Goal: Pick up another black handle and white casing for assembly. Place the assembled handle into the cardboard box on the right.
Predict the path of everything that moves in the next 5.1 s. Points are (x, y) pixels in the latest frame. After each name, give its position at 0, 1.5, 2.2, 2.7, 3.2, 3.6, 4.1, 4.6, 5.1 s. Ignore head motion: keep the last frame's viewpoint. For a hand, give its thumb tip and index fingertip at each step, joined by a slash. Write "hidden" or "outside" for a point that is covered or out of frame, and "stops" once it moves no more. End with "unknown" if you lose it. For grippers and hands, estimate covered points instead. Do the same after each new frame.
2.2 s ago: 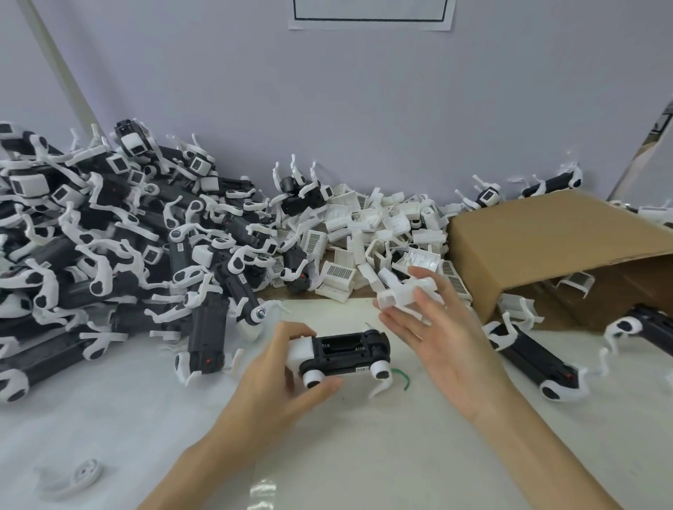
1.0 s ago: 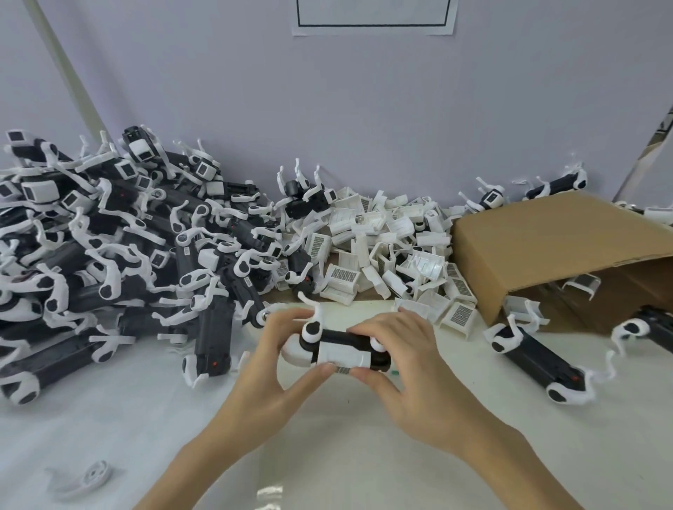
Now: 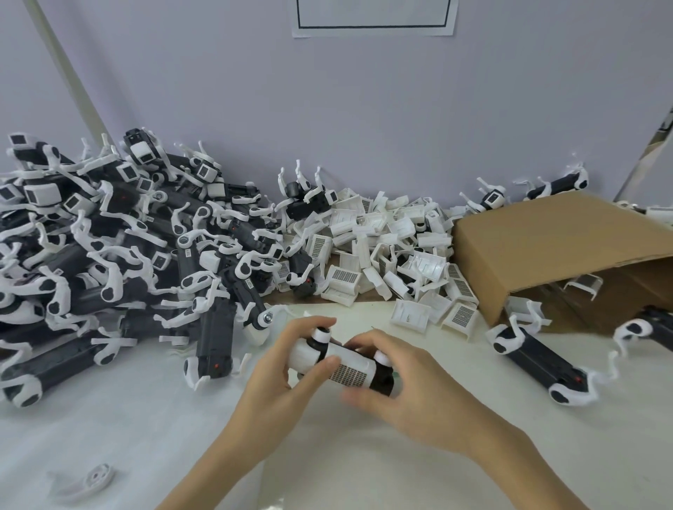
black handle body with white legs: (347, 365) (352, 337) (353, 349) (361, 350) (384, 317) hidden hidden hidden hidden
white vented casing: (349, 369) hidden (357, 338) (372, 350) hidden hidden hidden hidden hidden
black handle body with white legs: (216, 336) (216, 336) (216, 336) (216, 336) (216, 336) (216, 336) (209, 325) (242, 316) (354, 383)
left hand: (334, 359)/(333, 323) (347, 356)/(332, 316) (346, 348)/(326, 325) (344, 382)/(345, 316) (316, 345)/(301, 299) (286, 338)/(270, 325) (265, 353)/(253, 334) (262, 346)/(282, 301) (360, 372)/(368, 328)
right hand: (342, 389)/(344, 357) (367, 357)/(355, 322) (357, 361)/(348, 318) (371, 369)/(371, 312) (403, 298)/(394, 333) (459, 286)/(429, 275) (423, 305)/(395, 304) (397, 325)/(374, 329) (362, 349)/(349, 330)

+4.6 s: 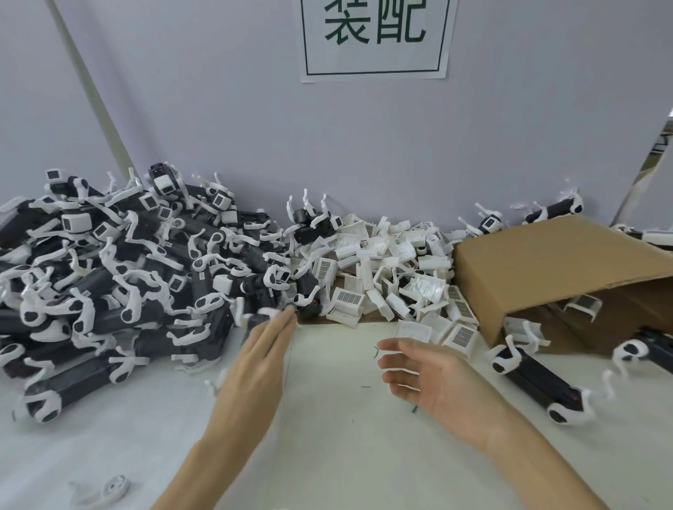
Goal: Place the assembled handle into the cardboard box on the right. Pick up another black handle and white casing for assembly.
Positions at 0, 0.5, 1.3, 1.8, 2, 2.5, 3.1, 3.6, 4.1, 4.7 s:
black handle body with white legs: (252, 334) (353, 394) (352, 343) (367, 351) (357, 364) (333, 343) (372, 346) (349, 347) (356, 368) (365, 370)
left hand: (270, 364)/(289, 321) (361, 388)/(368, 345) (335, 364)/(325, 322) (320, 380)/(336, 341) (339, 351)/(342, 346) (350, 362)/(317, 322) (358, 376)/(316, 313) (328, 347)/(334, 348) (373, 391)/(340, 328) (383, 415)/(351, 341)
right hand: (396, 343)/(375, 347) (363, 365)/(351, 348) (390, 341)/(372, 318) (395, 335)/(382, 321) (375, 352)/(373, 329) (371, 350)/(388, 320) (355, 382)/(358, 344) (375, 343)/(364, 349) (364, 389)/(346, 339) (367, 383)/(364, 343)

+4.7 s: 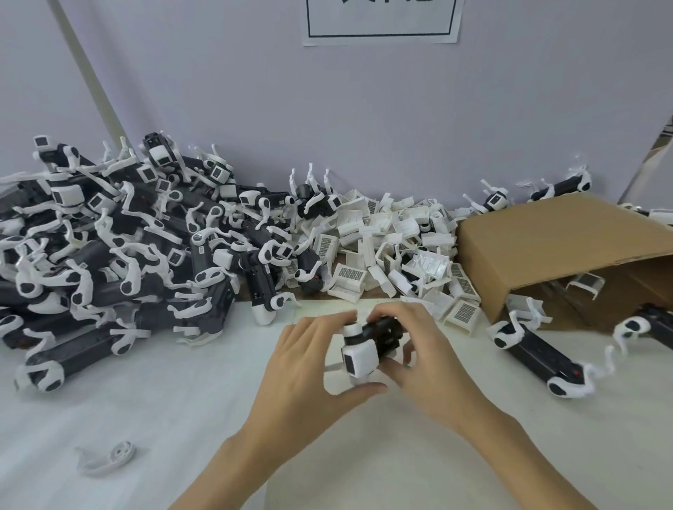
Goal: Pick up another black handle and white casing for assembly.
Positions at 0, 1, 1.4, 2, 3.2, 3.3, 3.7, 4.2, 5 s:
black handle body with white legs: (373, 341) (366, 340) (350, 320) (322, 328) (327, 332) (329, 333) (344, 345) (343, 347) (344, 355)
white vented casing: hidden hidden hidden hidden (367, 278) (380, 283) (387, 306) (367, 331) (350, 365)
left hand: (388, 386)/(356, 314) (370, 374)/(337, 325) (329, 329)/(319, 333) (317, 322)/(295, 318) (317, 332)/(296, 325) (322, 334)/(300, 325) (343, 362)/(321, 325) (347, 368)/(324, 326) (340, 353)/(329, 313)
right hand: (370, 356)/(368, 316) (398, 303)/(373, 328) (382, 322)/(366, 327) (369, 295)/(346, 307) (361, 285)/(366, 244) (369, 289)/(374, 259) (398, 296)/(374, 309) (368, 322)/(373, 302) (339, 383)/(351, 347)

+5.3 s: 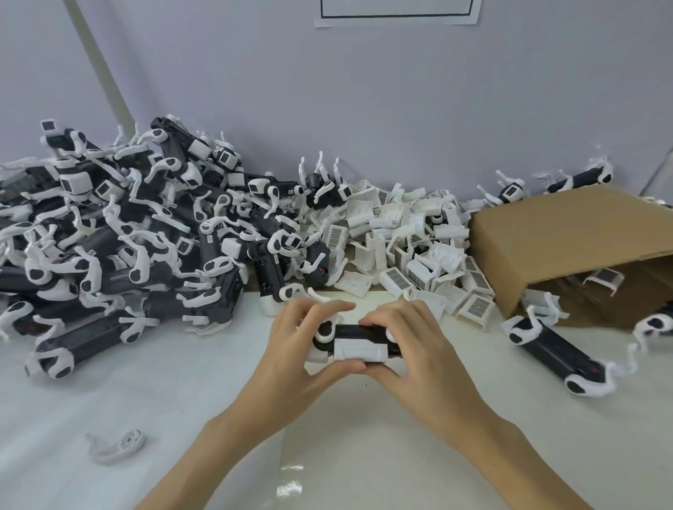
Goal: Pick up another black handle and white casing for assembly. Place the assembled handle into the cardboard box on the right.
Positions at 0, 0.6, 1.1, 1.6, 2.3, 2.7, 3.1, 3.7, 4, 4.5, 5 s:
black handle body with white legs: (355, 340) (355, 344) (355, 347) (355, 330) (358, 337) (359, 336) (351, 325) (358, 333) (358, 330) (611, 166) hidden
white vented casing: (361, 350) (358, 347) (363, 351) (359, 323) (358, 318) (357, 315) (356, 312) (361, 332) (361, 327) hidden hidden
left hand: (364, 360)/(352, 307) (355, 353)/(347, 308) (350, 343)/(348, 309) (330, 326)/(331, 305) (334, 311)/(351, 314) (318, 300)/(344, 305) (313, 299)/(332, 310) (349, 369)/(338, 298) (350, 357)/(338, 307) (303, 312)/(304, 296) (303, 306)/(299, 280)
right hand: (358, 359)/(366, 326) (355, 356)/(356, 329) (348, 368)/(356, 315) (365, 350)/(369, 311) (371, 354)/(357, 317) (364, 355)/(355, 312) (367, 337)/(365, 298) (377, 374)/(375, 295) (377, 360)/(375, 296) (547, 225)/(501, 210) (449, 279)/(420, 275)

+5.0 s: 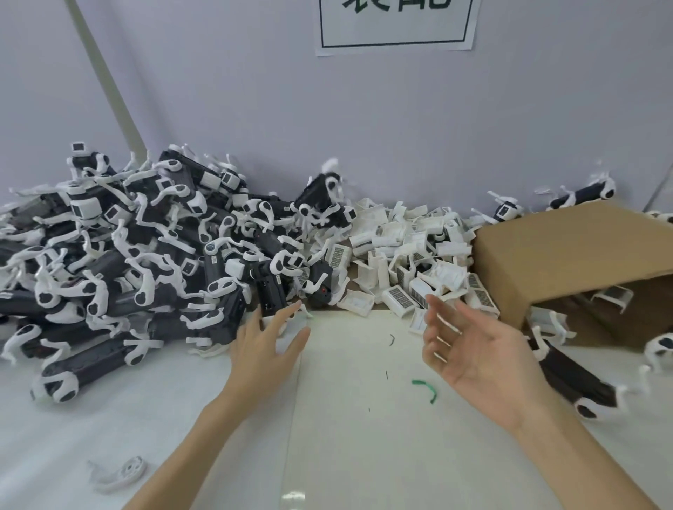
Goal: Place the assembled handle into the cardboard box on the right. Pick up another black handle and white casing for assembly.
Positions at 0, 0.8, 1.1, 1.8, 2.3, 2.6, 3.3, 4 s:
black handle body with white legs: (269, 288) (375, 323) (376, 335) (371, 338) (365, 341) (364, 347) (376, 352) (365, 344)
left hand: (305, 327)/(301, 300) (368, 343)/(348, 306) (356, 329)/(364, 330) (350, 369)/(353, 315) (338, 327)/(343, 316) (349, 326)/(346, 309) (368, 341)/(369, 304) (359, 366)/(344, 310)
right hand: (450, 301)/(421, 296) (404, 359)/(400, 293) (402, 319)/(386, 321) (396, 359)/(389, 318) (413, 325)/(399, 339) (391, 349)/(395, 300) (381, 373)/(364, 333) (372, 378)/(388, 313)

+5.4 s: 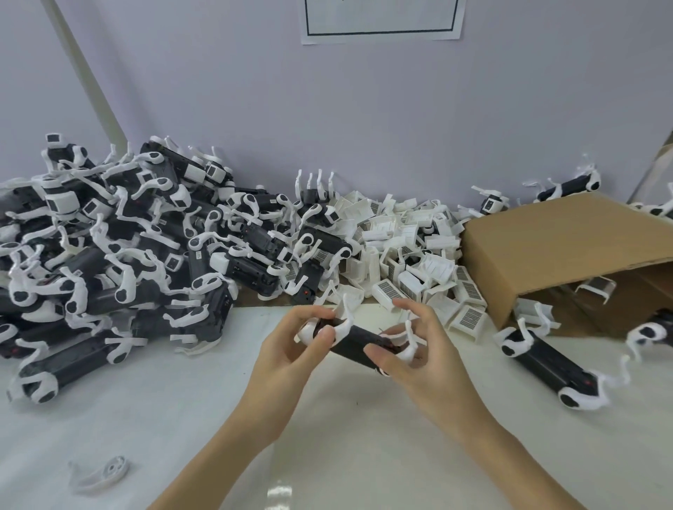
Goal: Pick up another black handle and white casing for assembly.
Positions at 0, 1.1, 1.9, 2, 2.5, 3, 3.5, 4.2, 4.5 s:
black handle body with white legs: (357, 343) (401, 343) (337, 336) (336, 337) (344, 344) (343, 345) (348, 350) (369, 361) (364, 364)
white vented casing: (420, 316) (420, 316) (420, 316) (420, 316) (418, 327) (409, 342) (412, 332) (394, 314) (362, 343)
left hand: (330, 328)/(329, 315) (381, 358)/(364, 301) (336, 347)/(309, 324) (333, 349)/(310, 328) (340, 362)/(318, 335) (337, 365)/(317, 331) (339, 370)/(322, 338) (364, 384)/(343, 326) (360, 378)/(340, 318)
right hand: (365, 350)/(390, 301) (412, 310)/(394, 366) (389, 328)/(382, 344) (411, 324)/(402, 314) (417, 343)/(433, 341) (412, 327)/(423, 339) (394, 329)/(398, 325) (408, 326)/(402, 315) (382, 353)/(358, 326)

